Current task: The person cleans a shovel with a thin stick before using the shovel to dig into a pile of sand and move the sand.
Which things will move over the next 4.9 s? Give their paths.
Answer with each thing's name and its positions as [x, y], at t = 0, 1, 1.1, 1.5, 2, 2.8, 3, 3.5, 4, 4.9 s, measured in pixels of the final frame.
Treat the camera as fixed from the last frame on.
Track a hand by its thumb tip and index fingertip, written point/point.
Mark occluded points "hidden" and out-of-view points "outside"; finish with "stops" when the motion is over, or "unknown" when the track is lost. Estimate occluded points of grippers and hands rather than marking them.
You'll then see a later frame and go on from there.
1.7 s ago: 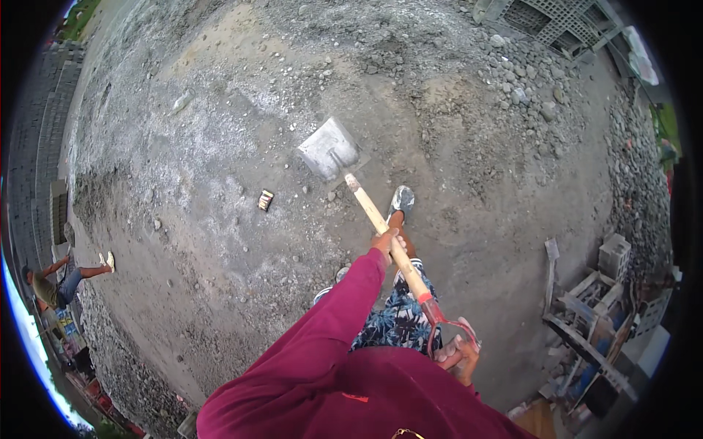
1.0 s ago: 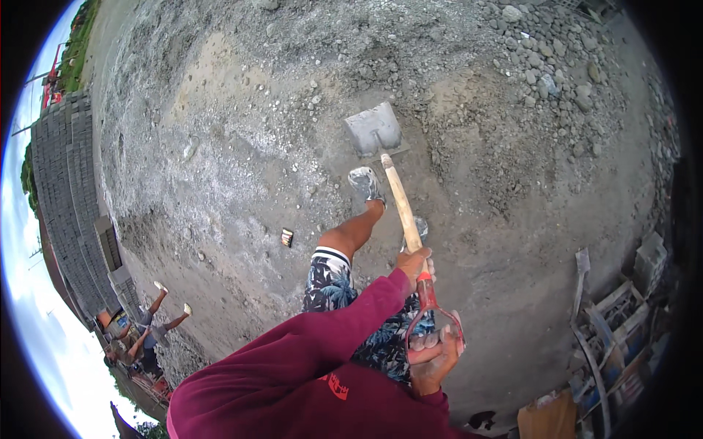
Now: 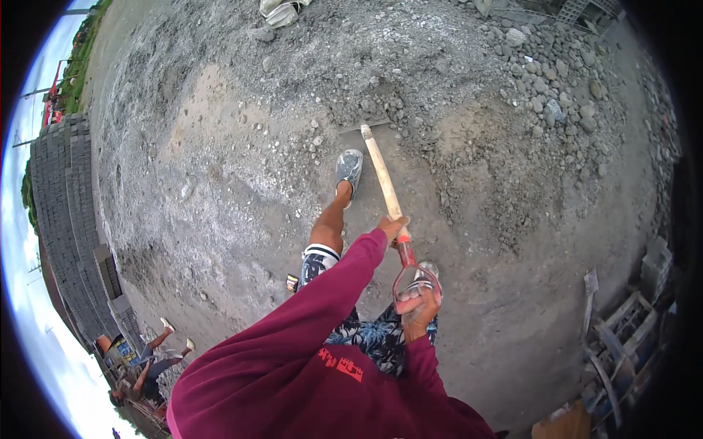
metal shovel with wooden shaft and red D-grip: [386, 183] [400, 246] [417, 260] [451, 343] [301, 412] [314, 394] [366, 364] [375, 260] [335, 147] [352, 154]
left hand: [408, 217]/[403, 224] [403, 226]/[401, 230] [421, 247]/[420, 250] [448, 325]/[450, 324] [295, 394]/[297, 393] [315, 371]/[317, 370] [385, 342]/[386, 342] [398, 257]/[398, 260] [365, 156]/[363, 159] [362, 162]/[365, 175]
right hand: [422, 286]/[422, 279] [465, 356]/[461, 356] [485, 372]/[480, 372] [551, 416]/[549, 415] [357, 429]/[364, 428] outside/[399, 437] outside [433, 354]/[427, 343] [400, 221]/[405, 207] [424, 244]/[423, 243]

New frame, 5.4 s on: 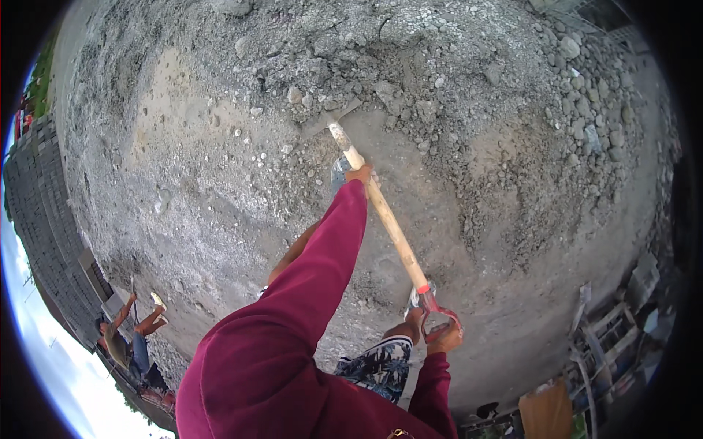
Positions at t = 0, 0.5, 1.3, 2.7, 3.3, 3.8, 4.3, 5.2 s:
metal shovel with wooden shaft and red D-grip: [371, 190] [399, 281] [294, 433] [369, 368] [344, 332] [329, 337] [323, 305] [262, 217]
left hand: [372, 163]/[370, 167] [403, 255]/[402, 258] [281, 407]/[284, 409] [389, 352]/[389, 355] [376, 324]/[376, 326] [354, 327]/[354, 329] [351, 287]/[350, 289] [287, 218]/[280, 222]
right hand: [453, 319]/[448, 320] [486, 391]/[482, 390] outside outside/[420, 424] [400, 422]/[408, 404] [382, 429]/[387, 411] [388, 396]/[390, 379] [368, 393]/[361, 387]

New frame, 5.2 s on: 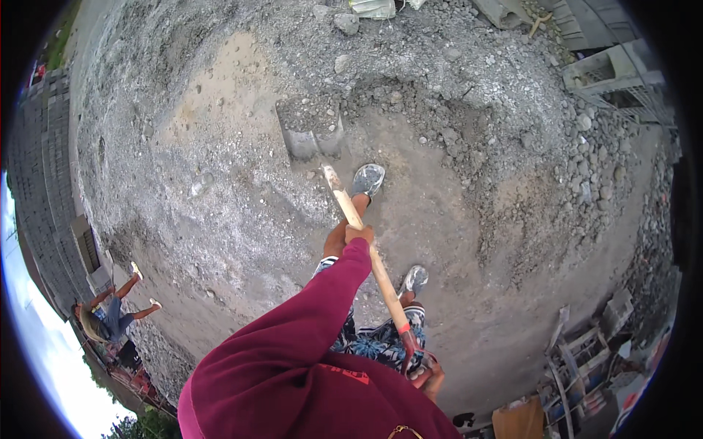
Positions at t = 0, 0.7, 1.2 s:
metal shovel with wooden shaft and red D-grip: [356, 223] [375, 252] [361, 174]
left hand: [370, 226]/[360, 228] [371, 213]/[354, 213] [365, 158]/[358, 161]
right hand: [435, 360]/[428, 357] [471, 409]/[475, 391] [466, 332]/[450, 347]

